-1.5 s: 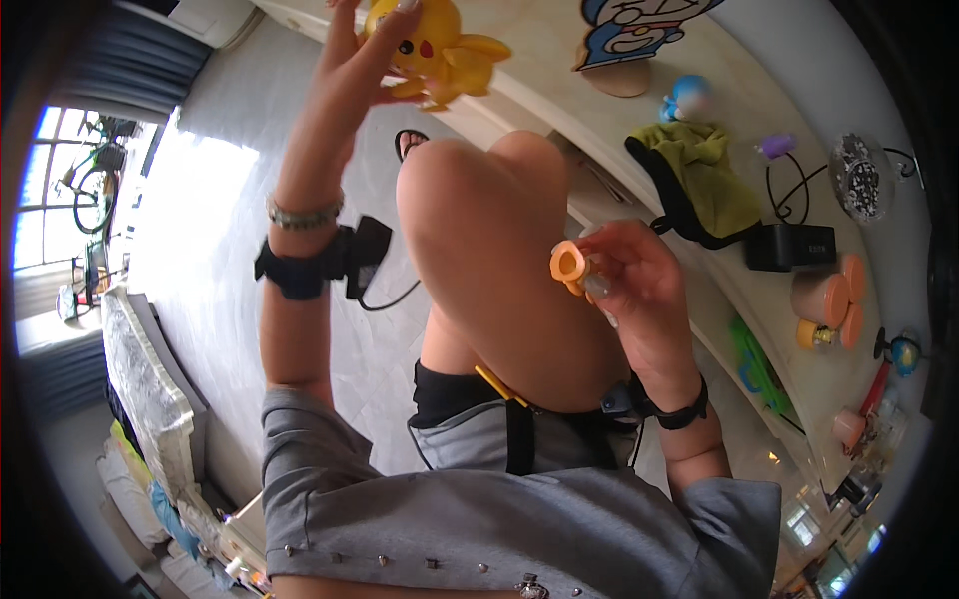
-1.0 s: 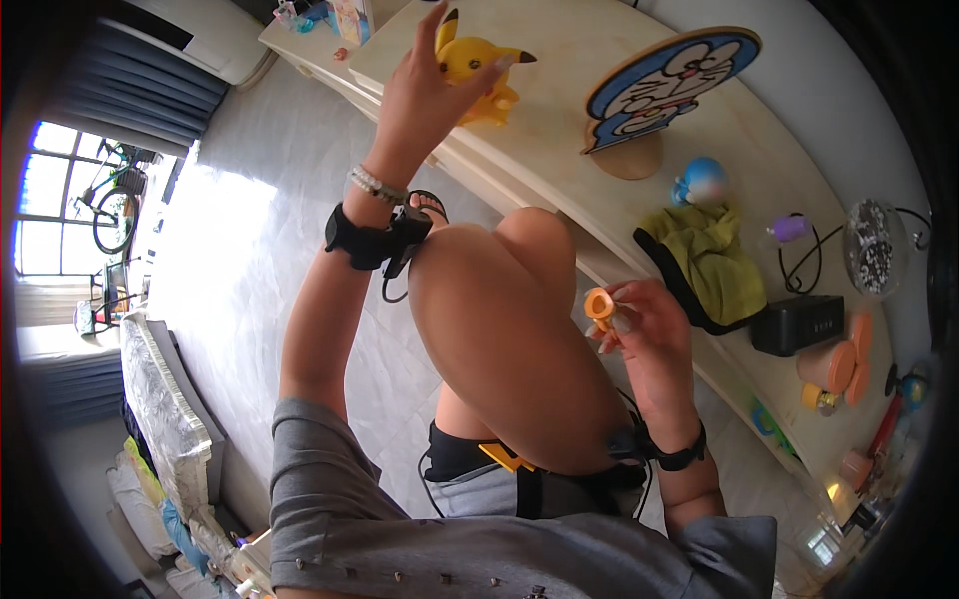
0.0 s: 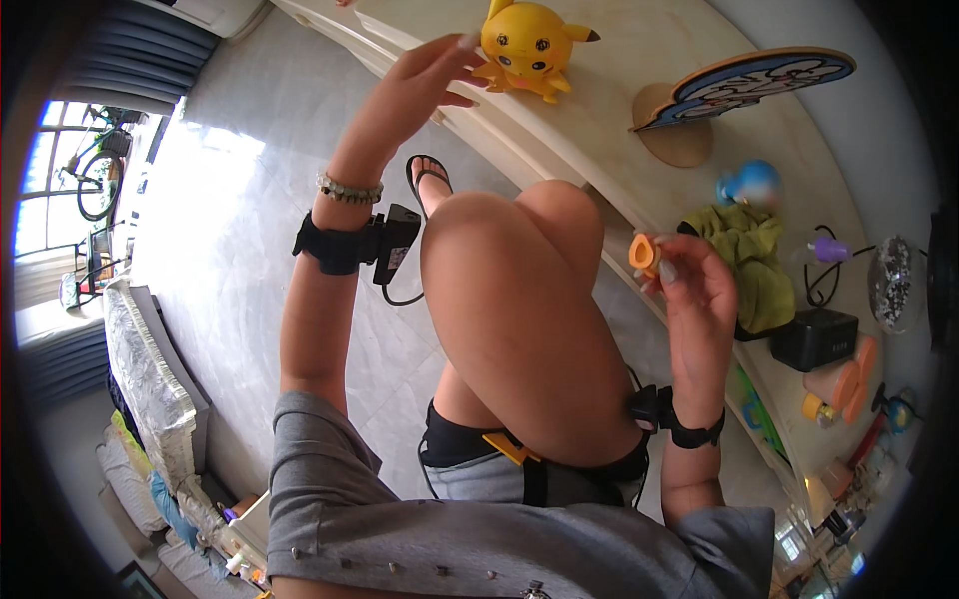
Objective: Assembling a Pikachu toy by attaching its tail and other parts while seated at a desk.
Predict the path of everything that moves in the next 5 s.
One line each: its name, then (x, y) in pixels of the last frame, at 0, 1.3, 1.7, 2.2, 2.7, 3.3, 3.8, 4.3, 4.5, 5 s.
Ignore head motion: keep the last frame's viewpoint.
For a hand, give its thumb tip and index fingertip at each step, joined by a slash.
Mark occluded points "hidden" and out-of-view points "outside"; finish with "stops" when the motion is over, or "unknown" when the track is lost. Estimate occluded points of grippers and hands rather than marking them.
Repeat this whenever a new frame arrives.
yellow Pikachu figure: (527, 49) (428, 75) (503, 299) (593, 377) (580, 354) (607, 312) (594, 260) (604, 286) (622, 296) (623, 301)
small orange Eevee puppet piece: (644, 253) (662, 277) (705, 357) (745, 381) (739, 306) (738, 327) (711, 339) (670, 352) (698, 352) (699, 354)
left hand: (468, 43)/(483, 39) (441, 120)/(428, 85) (506, 366)/(475, 252) (588, 387)/(594, 298) (582, 404)/(584, 289) (607, 374)/(604, 289) (558, 316)/(585, 260) (583, 352)/(569, 245) (620, 356)/(597, 249) (625, 350)/(595, 277)
right hand: (669, 267)/(664, 239) (680, 302)/(682, 261) (720, 354)/(717, 310) (795, 381)/(769, 337) (779, 293)/(744, 274) (734, 351)/(746, 313) (725, 347)/(721, 310) (673, 370)/(674, 325) (702, 363)/(702, 323) (686, 368)/(693, 334)

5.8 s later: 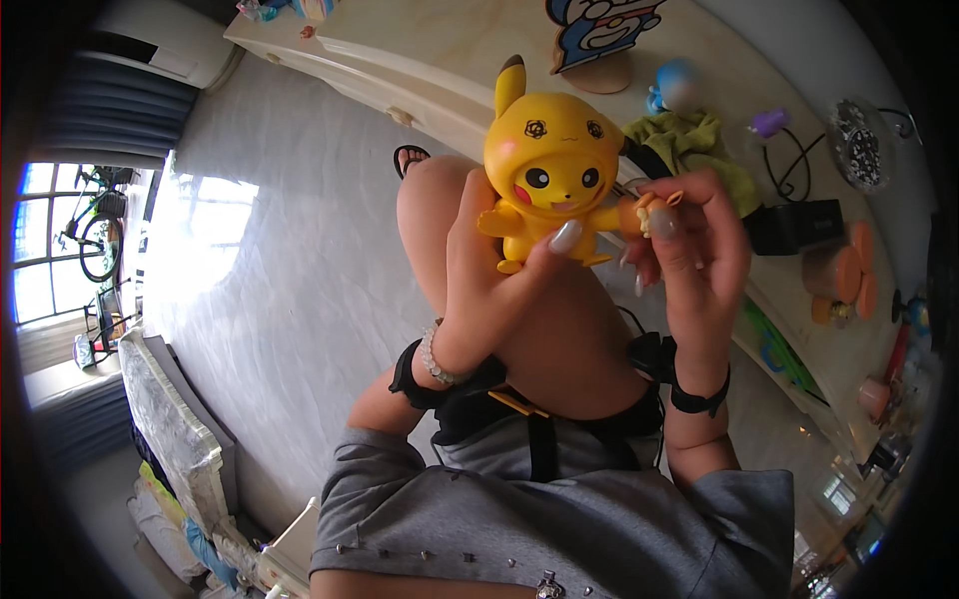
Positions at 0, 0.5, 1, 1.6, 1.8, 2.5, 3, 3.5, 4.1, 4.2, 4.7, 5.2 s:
yellow Pikachu figure: (551, 174) (550, 173) (566, 181) (564, 183) (558, 185) (565, 194) (552, 196) (566, 214) (600, 276) (581, 265) (478, 268) (553, 214)
small orange Eevee puppet piece: (647, 216) (640, 214) (655, 228) (646, 231) (639, 237) (647, 240) (630, 262) (637, 286) (636, 294) (629, 296) (629, 290) (629, 285)
green cloth with black trim: (686, 150) (686, 150) (686, 150) (686, 150) (686, 150) (686, 150) (685, 161) (773, 178) (573, 194) (557, 164) (568, 211) (620, 78)
left hand: (573, 226)/(530, 176) (566, 219)/(525, 180) (580, 236)/(536, 184) (577, 235)/(527, 196) (577, 234)/(527, 193) (575, 243)/(537, 191) (552, 263)/(516, 163) (562, 287)/(536, 193) (556, 290)/(555, 224) (548, 292)/(544, 214) (542, 286)/(524, 183) (543, 280)/(527, 181)
right hand: (659, 214)/(650, 193) (628, 219)/(635, 199) (680, 228)/(659, 194) (627, 228)/(636, 234) (620, 232)/(632, 239) (663, 246)/(673, 198) (689, 202)/(696, 162) (808, 217)/(848, 185) (605, 197)/(578, 133) (607, 154)/(578, 87) (603, 231)/(569, 157) (648, 104)/(618, 52)

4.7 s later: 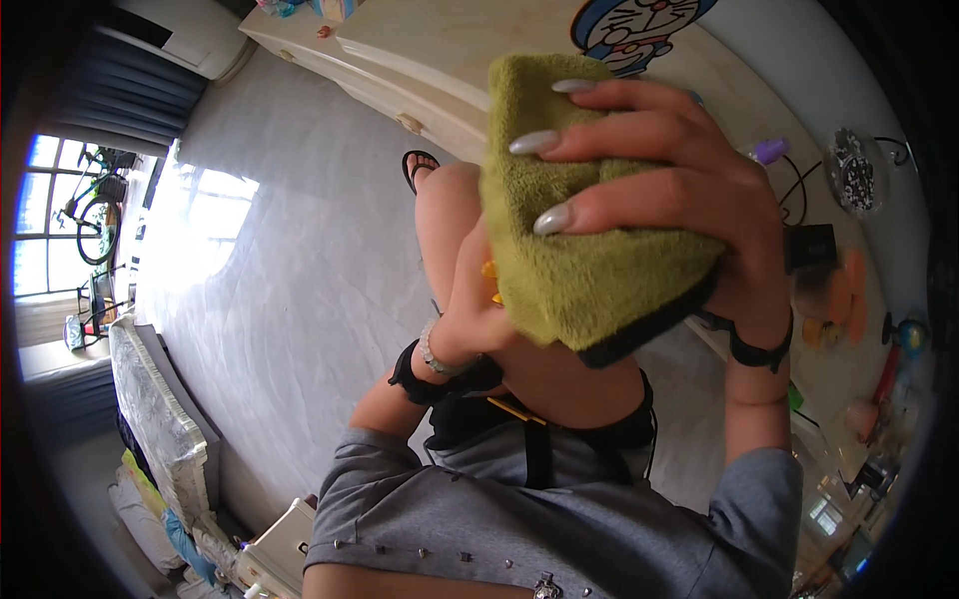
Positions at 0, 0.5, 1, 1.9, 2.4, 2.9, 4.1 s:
yellow Pikachu figure: (491, 276) (566, 228) (584, 223) (463, 172) (526, 163) (549, 169) (601, 174)
small orange Eevee puppet piece: (633, 303) (633, 298) (643, 294) (527, 224) (617, 198) (635, 210) (681, 221)
green cloth with black trim: (592, 225) (639, 107) (587, 84) (573, 141) (650, 116) (688, 100) (685, 252)
left hand: (552, 295)/(539, 198) (554, 290)/(541, 196) (572, 291)/(559, 207) (424, 220)/(492, 176) (530, 215)/(517, 166) (569, 231)/(526, 152) (628, 235)/(627, 185)
right hand: (621, 245)/(596, 177) (663, 132)/(639, 82) (618, 105)/(595, 60) (598, 209)/(595, 141) (661, 157)/(663, 121) (717, 123)/(724, 94) (714, 230)/(699, 187)

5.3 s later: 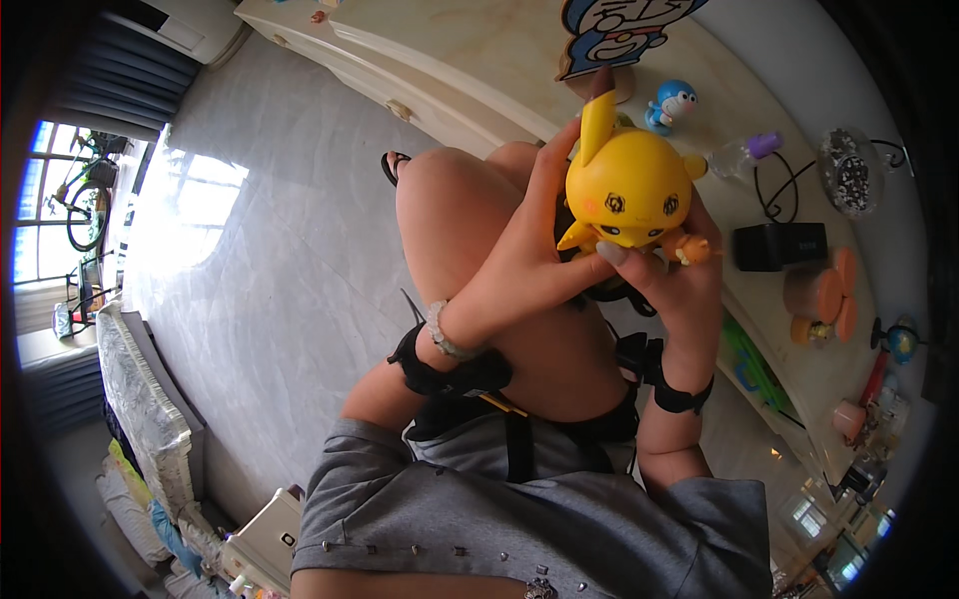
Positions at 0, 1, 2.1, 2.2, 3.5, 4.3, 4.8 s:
yellow Pikachu figure: (628, 190) (674, 182) (632, 225) (639, 223) (692, 176) (613, 298) (697, 320)
small orange Eevee puppet piece: (689, 249) (725, 249) (678, 306) (680, 303) (734, 247) (681, 301) (741, 340)
green cloth with black trim: (599, 274) (601, 158) (599, 145) (596, 149) (584, 167) (552, 171) (708, 115)
left hand: (628, 255)/(583, 122) (594, 227)/(568, 103) (556, 174)/(593, 178) (559, 171)/(597, 178) (535, 165)/(570, 146) (543, 167)/(555, 129) (739, 121)/(722, 69)
right hand: (606, 248)/(638, 173) (648, 230)/(684, 167) (586, 268)/(654, 196) (590, 262)/(660, 193) (645, 215)/(697, 168) (619, 343)/(625, 272) (694, 363)/(702, 305)

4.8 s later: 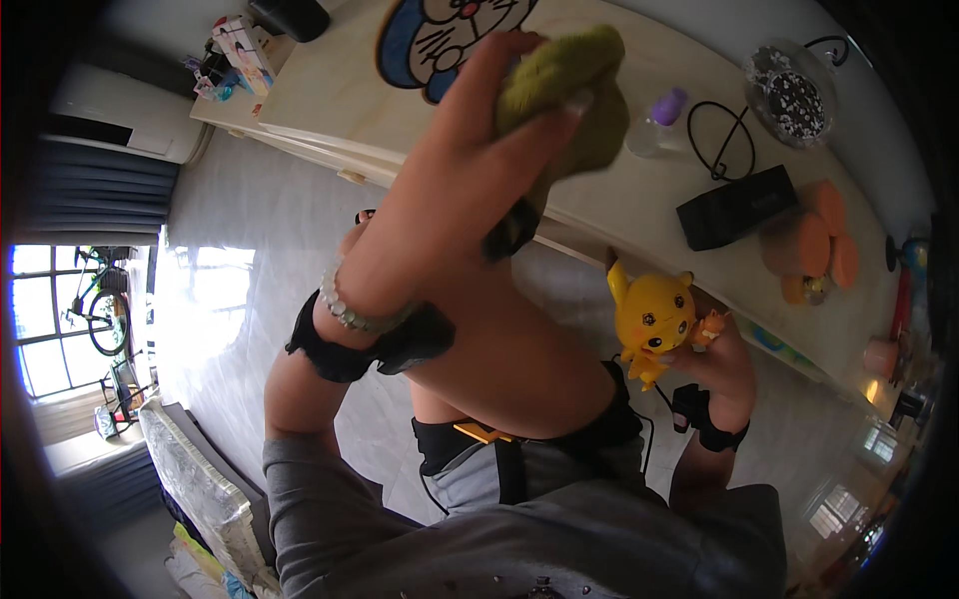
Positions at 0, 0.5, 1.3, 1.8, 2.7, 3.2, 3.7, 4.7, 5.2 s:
yellow Pikachu figure: (653, 319) (653, 370) (640, 384) (669, 356) (598, 354) (670, 367) (646, 408) (658, 397) (626, 413)
small orange Eevee puppet piece: (709, 328) (706, 362) (697, 375) (722, 354) (665, 336) hidden hidden hidden hidden
green cloth with black trim: (566, 112) (720, 149) (747, 200) (722, 207) stops
yellow lightning-bolt tail: (482, 433) (482, 433) (482, 433) (482, 433) (450, 365) (489, 382) (508, 400) (468, 401) (482, 450)
left hand: (580, 113)/(559, 56) (697, 177)/(746, 80) (705, 274)/(763, 239) (471, 257)/(489, 229) (446, 387)/(446, 367) (501, 397)/(494, 369) (512, 417)/(517, 383) (455, 447)/(513, 360) (515, 436)/(488, 432)
right hand: (656, 365)/(658, 300) (670, 410)/(654, 339) (658, 424)/(644, 361) (672, 402)/(667, 328) (602, 365)/(576, 301) (679, 326)/(630, 357) (613, 423)/(609, 406) (727, 337)/(615, 373) (752, 351)/(588, 406)

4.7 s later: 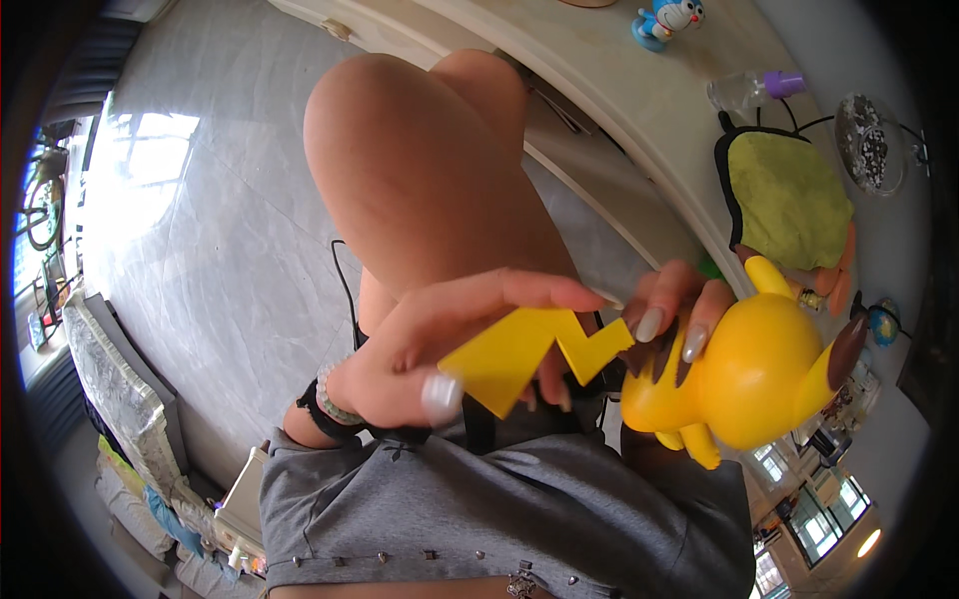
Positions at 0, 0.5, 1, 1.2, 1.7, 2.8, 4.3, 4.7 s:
yellow Pikachu figure: (733, 374) (722, 391) (722, 429) (713, 433) (717, 468) (709, 478) (705, 402) (700, 417)
yellow lightning-bolt tail: (536, 349) (512, 413) (514, 443) (515, 444) (521, 465) (521, 469) (545, 423) (542, 402)
left hand: (501, 419)/(590, 293) (551, 393)/(513, 385) (560, 439)/(524, 416) (555, 445)/(522, 418) (538, 418)/(532, 408) (552, 447)/(548, 417) (556, 389)/(556, 371) (570, 387)/(590, 351)
right hand: (802, 331)/(703, 338) (851, 358)/(681, 376) (700, 455)/(694, 424) (694, 465)/(694, 434) (695, 484)/(693, 461) (689, 479)/(687, 470) (844, 408)/(675, 368) (673, 449)/(675, 372)

